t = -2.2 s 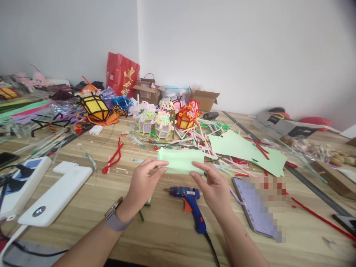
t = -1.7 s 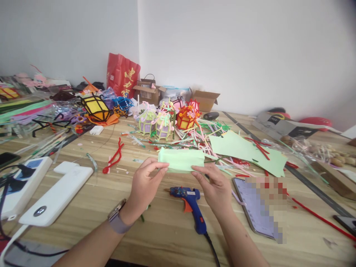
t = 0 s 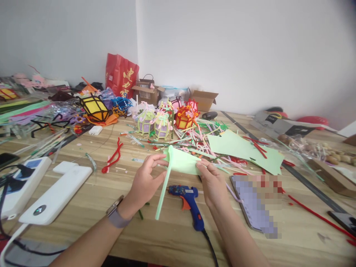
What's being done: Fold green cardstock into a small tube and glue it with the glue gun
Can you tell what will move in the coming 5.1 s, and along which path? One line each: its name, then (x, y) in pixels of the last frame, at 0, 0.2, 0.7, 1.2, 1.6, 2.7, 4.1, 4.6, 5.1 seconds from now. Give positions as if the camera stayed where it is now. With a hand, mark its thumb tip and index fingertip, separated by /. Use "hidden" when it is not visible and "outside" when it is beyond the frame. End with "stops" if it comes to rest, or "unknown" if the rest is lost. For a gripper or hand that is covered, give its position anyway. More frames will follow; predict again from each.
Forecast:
light green cardstock tube with pipe cleaner trim: (181, 161) (181, 160) (185, 163) (176, 162) (177, 161) (177, 171) (180, 162) stops
left hand: (167, 171)/(165, 158) (166, 169)/(166, 160) (165, 168)/(164, 157) (176, 176)/(159, 163) (174, 174)/(162, 168) (161, 163)/(168, 157) (161, 162)/(160, 157) (161, 164)/(162, 160) (162, 164)/(163, 161)
right hand: (198, 163)/(196, 163) (197, 162)/(196, 161) (202, 161)/(200, 162) (194, 163)/(194, 162) (194, 163)/(194, 162) (192, 164)/(191, 164) (189, 169)/(188, 167) stops

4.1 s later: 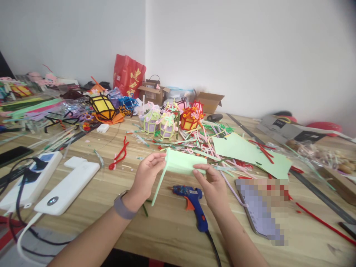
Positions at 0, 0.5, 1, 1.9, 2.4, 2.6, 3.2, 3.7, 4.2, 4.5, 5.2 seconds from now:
left hand: (167, 162)/(166, 157) (167, 163)/(168, 160) (168, 164)/(169, 161) (169, 166)/(170, 162) (168, 164)/(169, 163) (168, 165)/(170, 166) stops
right hand: (194, 170)/(193, 168) (194, 169)/(193, 167) (194, 170)/(193, 168) (195, 170)/(192, 168) (194, 171)/(193, 169) (195, 170)/(192, 169) (196, 170)/(192, 169) (199, 170)/(197, 167) (200, 169)/(198, 162) (201, 168)/(197, 163) (200, 169)/(196, 167)

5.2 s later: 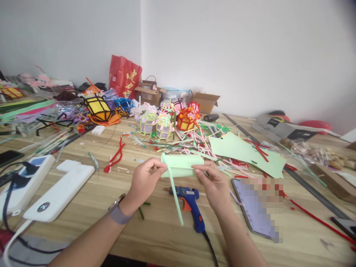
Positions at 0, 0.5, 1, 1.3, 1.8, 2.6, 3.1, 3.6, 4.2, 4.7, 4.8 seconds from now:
light green cardstock tube with pipe cleaner trim: (182, 165) (182, 166) (182, 171) (184, 168) (183, 164) (186, 166) (195, 168) (186, 157) (183, 150) stops
left hand: (165, 167)/(165, 169) (166, 167)/(165, 170) (172, 174)/(174, 179) (167, 169)/(167, 172) (165, 168)/(165, 170) (170, 171)/(166, 170) (172, 166)/(174, 170) (177, 165)/(174, 168) (184, 170)/(181, 170) stops
right hand: (196, 169)/(192, 168) (196, 169)/(192, 166) (183, 176)/(177, 176) (197, 169)/(193, 171) (220, 159)/(218, 159) (209, 164)/(205, 166) (217, 162)/(212, 163) (205, 164)/(206, 157) (187, 170)/(182, 170) stops

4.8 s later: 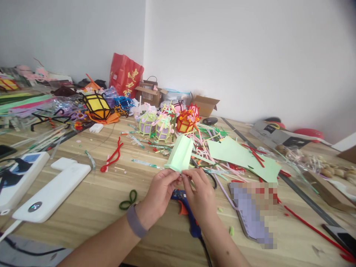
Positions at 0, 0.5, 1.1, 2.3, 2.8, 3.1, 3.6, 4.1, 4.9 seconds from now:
light green cardstock tube with pipe cleaner trim: (180, 154) (181, 154) (188, 156) (195, 168) (193, 168) (193, 169) (189, 176) (188, 179) (193, 171)
left hand: (181, 171)/(179, 174) (183, 171)/(179, 176) (183, 172)/(181, 176) (180, 174)/(183, 180) (180, 178)/(183, 180) (179, 178)/(183, 180) (179, 178)/(182, 183) (175, 177)/(178, 180) (169, 170)/(170, 171)
right hand: (186, 175)/(180, 175) (184, 176)/(181, 177) (184, 177)/(182, 177) (191, 177)/(185, 177) (190, 177)/(187, 178) (188, 177)/(186, 180) (188, 178)/(185, 181) (191, 176)/(189, 178) (213, 167)/(211, 157)

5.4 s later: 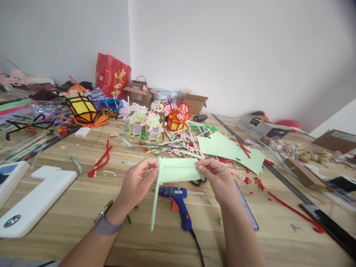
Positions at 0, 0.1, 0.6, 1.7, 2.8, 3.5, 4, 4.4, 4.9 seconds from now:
light green cardstock tube with pipe cleaner trim: (179, 170) (179, 170) (177, 173) (177, 170) (175, 154) (169, 156) (148, 144) (140, 142) (134, 139)
blue hot glue gun: (177, 196) (177, 196) (177, 196) (177, 196) (177, 196) (177, 196) (176, 194) (166, 198) (165, 189)
left hand: (157, 168)/(158, 169) (157, 168)/(158, 169) (164, 175)/(166, 177) (156, 168)/(157, 169) (167, 167)/(164, 171) (164, 167)/(164, 168) (147, 155)/(144, 158) (140, 150)/(136, 153) (135, 148)/(132, 152)
right hand: (197, 165)/(195, 165) (197, 164)/(195, 165) (177, 170)/(175, 173) (191, 166)/(189, 165) (186, 166)/(188, 161) (181, 170)/(172, 169) (180, 205)/(183, 199) (181, 196)/(180, 189) (171, 204)/(170, 201)

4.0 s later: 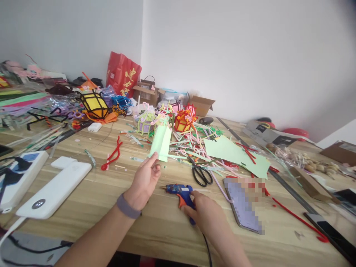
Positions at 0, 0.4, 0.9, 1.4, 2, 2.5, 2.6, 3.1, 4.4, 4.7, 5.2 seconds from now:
light green cardstock tube with pipe cleaner trim: (161, 143) (152, 140) (147, 137) (154, 143) (158, 144) (158, 145) (159, 145) (159, 145) (149, 140) (155, 143) (167, 150)
blue hot glue gun: (184, 193) (175, 195) (174, 187) (186, 169) (185, 171) (185, 172) (185, 172) (185, 172) (181, 199) stops
left hand: (159, 153)/(156, 156) (152, 148)/(149, 151) (148, 146)/(145, 149) (156, 151)/(151, 156) (160, 154)/(156, 161) (160, 155)/(157, 160) (160, 155)/(157, 160) (161, 155)/(157, 161) (149, 148)/(147, 151) (155, 150)/(151, 154) (167, 160)/(164, 163)
right hand: (188, 203)/(190, 198) (190, 194)/(188, 188) (180, 202)/(178, 199) (177, 173)/(176, 178) (176, 172)/(178, 181) (176, 173)/(179, 184) (176, 173)/(179, 184) (176, 173)/(180, 184) (176, 200)/(177, 209) (185, 187)/(194, 197) (172, 162)/(170, 163)

